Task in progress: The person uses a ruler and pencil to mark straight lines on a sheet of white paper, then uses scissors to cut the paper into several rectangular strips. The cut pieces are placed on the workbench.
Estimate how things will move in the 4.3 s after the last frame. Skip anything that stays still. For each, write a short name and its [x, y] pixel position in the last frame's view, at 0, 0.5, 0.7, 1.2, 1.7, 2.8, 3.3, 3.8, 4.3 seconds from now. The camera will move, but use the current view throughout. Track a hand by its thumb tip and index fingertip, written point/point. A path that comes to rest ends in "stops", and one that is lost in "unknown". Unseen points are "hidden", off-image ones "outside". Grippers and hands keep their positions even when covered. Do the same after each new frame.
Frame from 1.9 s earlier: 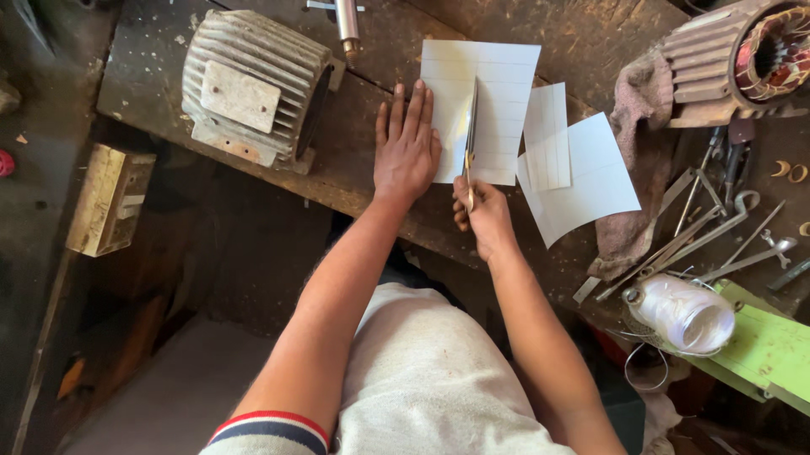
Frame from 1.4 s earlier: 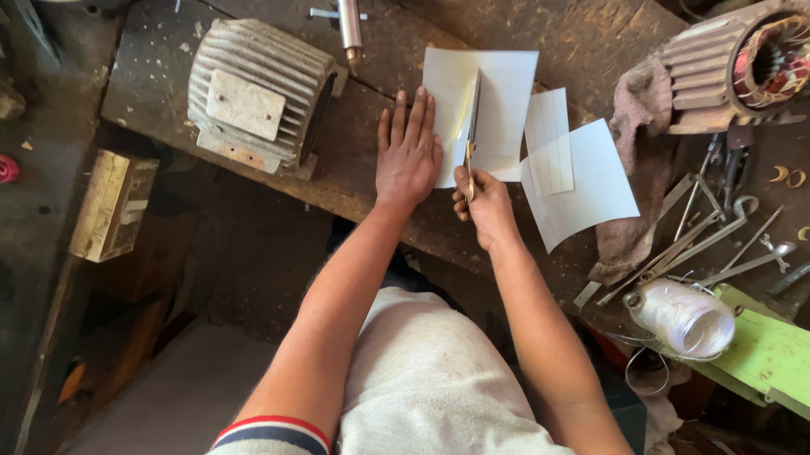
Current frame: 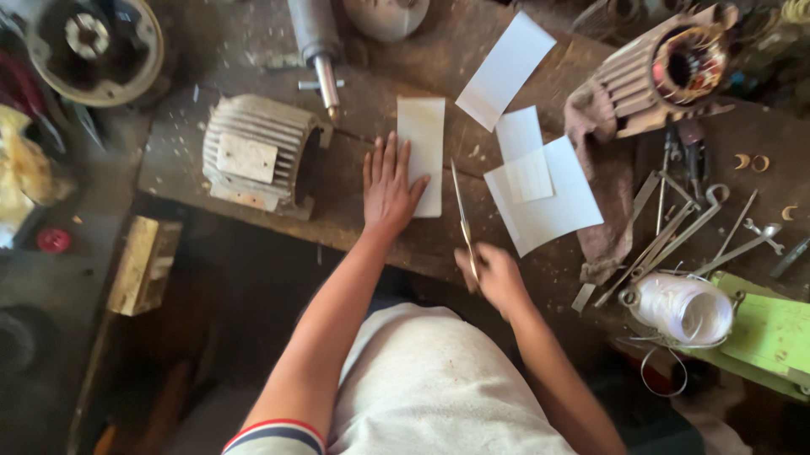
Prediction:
large scissors with brass handles: [464, 225] [499, 259] [502, 237] [473, 209] [409, 308] [395, 287] [413, 276] [405, 277] [418, 266]
white paper piece with pencil lines: [421, 154] [412, 197] [422, 202] [373, 234] [281, 162] [284, 160] [316, 158] [307, 162] [327, 167]
left hand: [426, 177]/[404, 138] [394, 202]/[362, 175] [413, 206]/[411, 205] [418, 258]/[421, 259] [363, 195]/[363, 188] [358, 200]/[366, 178] [321, 184]/[330, 164] [323, 196]/[332, 171] [347, 199]/[353, 184]
right hand: [458, 255]/[464, 271] [488, 290]/[495, 299] [485, 277]/[484, 272] [446, 252]/[450, 253] [382, 355]/[387, 339] [357, 335]/[371, 340] [370, 324]/[383, 327] [363, 320]/[376, 329] [377, 307]/[385, 318]

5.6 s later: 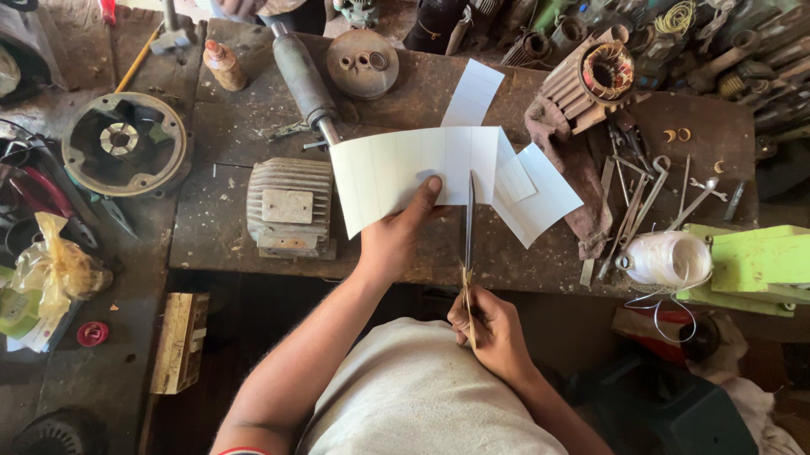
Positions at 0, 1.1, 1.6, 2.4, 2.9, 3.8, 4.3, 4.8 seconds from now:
large scissors with brass handles: [468, 268] [481, 245] [455, 265] [461, 265] [468, 261] [480, 250] [459, 267] [464, 263]
white paper piece with pencil lines: [415, 171] [418, 185] [415, 167] [414, 165] [423, 183] [429, 193] [434, 169] [434, 169]
left hand: [432, 185]/[434, 173] [448, 196]/[442, 187] [442, 180]/[441, 173] [443, 180]/[441, 174] [435, 199]/[428, 188] [446, 206]/[442, 197] [453, 186]/[448, 187] [456, 187]/[452, 188]
right hand: [448, 312]/[455, 317] [461, 283]/[464, 291] [447, 318]/[447, 314] [443, 308]/[453, 317] [451, 305]/[456, 311] [460, 289]/[464, 297] [449, 317]/[449, 314] [447, 311]/[453, 316]

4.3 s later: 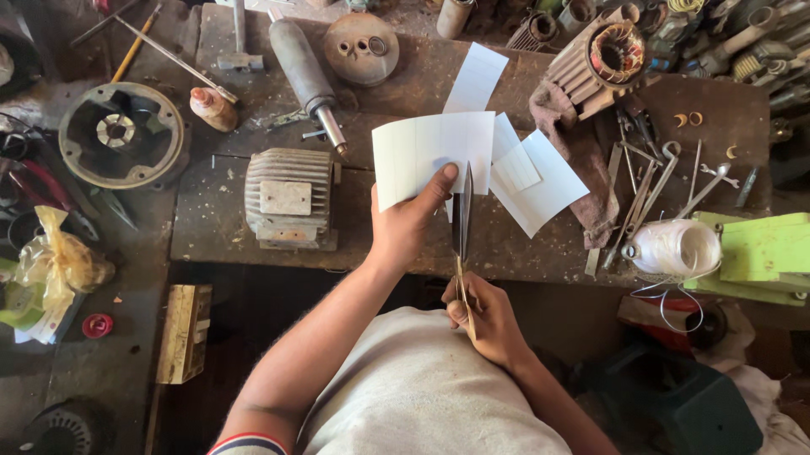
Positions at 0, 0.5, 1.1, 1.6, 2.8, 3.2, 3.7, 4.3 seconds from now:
large scissors with brass handles: [459, 255] [464, 252] [472, 243] [492, 243] [469, 255] [468, 256] [477, 251] [487, 228]
white paper piece with pencil lines: [433, 155] [433, 156] [445, 171] [430, 164] [456, 152] [453, 171] [460, 184] [462, 172]
left hand: [452, 173]/[448, 175] [455, 174]/[452, 175] [467, 191]/[462, 184] [434, 174]/[442, 176] [437, 168]/[436, 169] [433, 186]/[427, 193] [446, 193]/[438, 202] [455, 180]/[447, 182]
right hand: [449, 306]/[449, 303] [448, 299]/[454, 305] [452, 284]/[458, 293] [478, 280]/[471, 290] [448, 298]/[454, 303] [448, 300]/[456, 306] [456, 295]/[462, 303] [472, 265]/[473, 278]

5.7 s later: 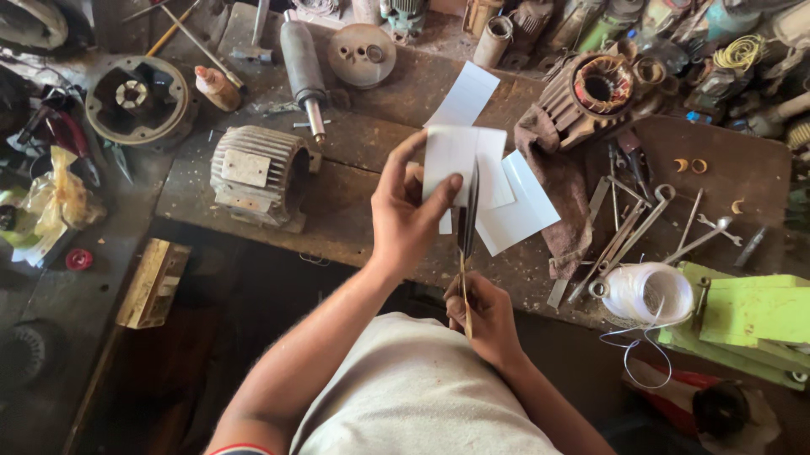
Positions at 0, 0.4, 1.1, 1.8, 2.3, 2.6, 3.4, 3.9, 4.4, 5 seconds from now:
large scissors with brass handles: [464, 253] [463, 249] [452, 232] [435, 267] [444, 258] [446, 259] [457, 248] [456, 235] [496, 256] [497, 289]
white paper piece with pencil lines: [463, 166] [463, 175] [437, 182] [429, 162] [446, 158] [447, 160] [464, 178] [452, 184] [408, 198] hidden
left hand: [455, 180]/[428, 134] [456, 191]/[429, 143] [419, 197]/[417, 182] [412, 192]/[397, 148] [428, 194]/[411, 142] [429, 191]/[412, 142] [444, 206]/[435, 160] [445, 212]/[437, 169] [409, 192]/[394, 179] [433, 121]/[423, 124]
right hand: [448, 297]/[449, 300] [443, 291]/[447, 296] [438, 272]/[439, 284] [437, 318]/[428, 315] [431, 311]/[433, 307] [432, 310]/[436, 307] [439, 294]/[443, 298] [438, 277]/[443, 286] [481, 285]/[482, 297] [481, 322]/[485, 332]

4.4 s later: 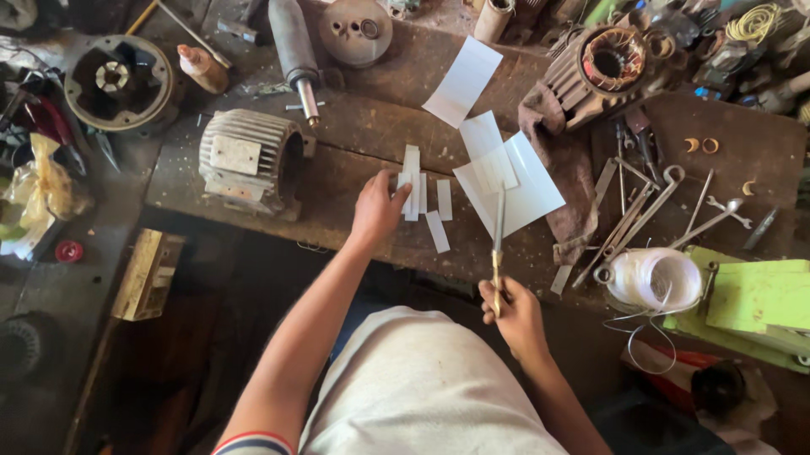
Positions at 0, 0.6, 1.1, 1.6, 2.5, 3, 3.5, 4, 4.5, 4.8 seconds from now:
large scissors with brass handles: [497, 253] [498, 287] [497, 280] [450, 268] [439, 266] [444, 264] [451, 254] [453, 234] [452, 223] [437, 256]
white paper piece with pencil lines: [462, 81] [463, 81] [454, 61] [289, 181] [308, 214] [321, 211] [333, 224] [367, 203] [348, 194] [318, 181]
left hand: [408, 186]/[393, 172] [434, 110]/[424, 114] [431, 128]/[438, 119] [390, 167]/[406, 173] [405, 188]/[408, 179] [416, 187]/[417, 175] [427, 200]/[425, 185] [426, 194]/[429, 184] [405, 190]/[402, 181] [395, 177]/[394, 165]
right hand: [482, 283]/[483, 294] [482, 320]/[485, 330] [481, 311]/[486, 320] [440, 319]/[439, 307] [423, 320]/[427, 313] [425, 315]/[433, 316] [426, 300]/[436, 306] [432, 278]/[436, 284] [438, 262]/[437, 278] [436, 310]/[427, 302]

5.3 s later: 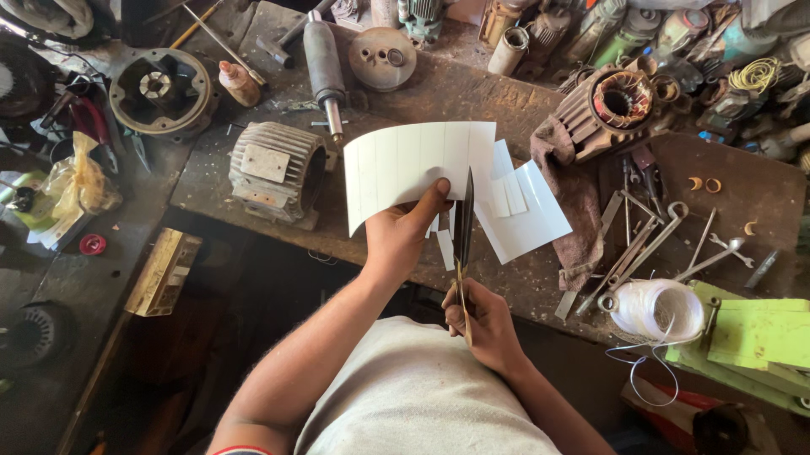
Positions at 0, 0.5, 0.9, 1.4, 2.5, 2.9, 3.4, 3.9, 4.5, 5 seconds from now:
large scissors with brass handles: [461, 260] [467, 257] [474, 251] [483, 244] [460, 260] [469, 253] [475, 236] [456, 264] [459, 259] [467, 251]
white paper piece with pencil lines: [418, 164] [427, 172] [432, 184] [412, 173] [427, 162] [432, 180] [441, 180] [431, 159] [433, 160] [441, 181]
left hand: [441, 187]/[441, 183] [450, 194]/[449, 187] [458, 206]/[458, 197] [436, 189]/[442, 184] [446, 184]/[446, 177] [459, 203]/[458, 194] [453, 200]/[457, 198] [441, 184]/[439, 175] [443, 184]/[444, 177] [456, 202]/[456, 192]
right hand: [447, 310]/[448, 310] [451, 303]/[453, 308] [453, 294]/[459, 303] [467, 281]/[463, 286] [441, 305]/[448, 312] [449, 295]/[453, 301] [455, 276]/[458, 287] [448, 315]/[444, 309] [443, 305]/[448, 310] [448, 294]/[450, 297]

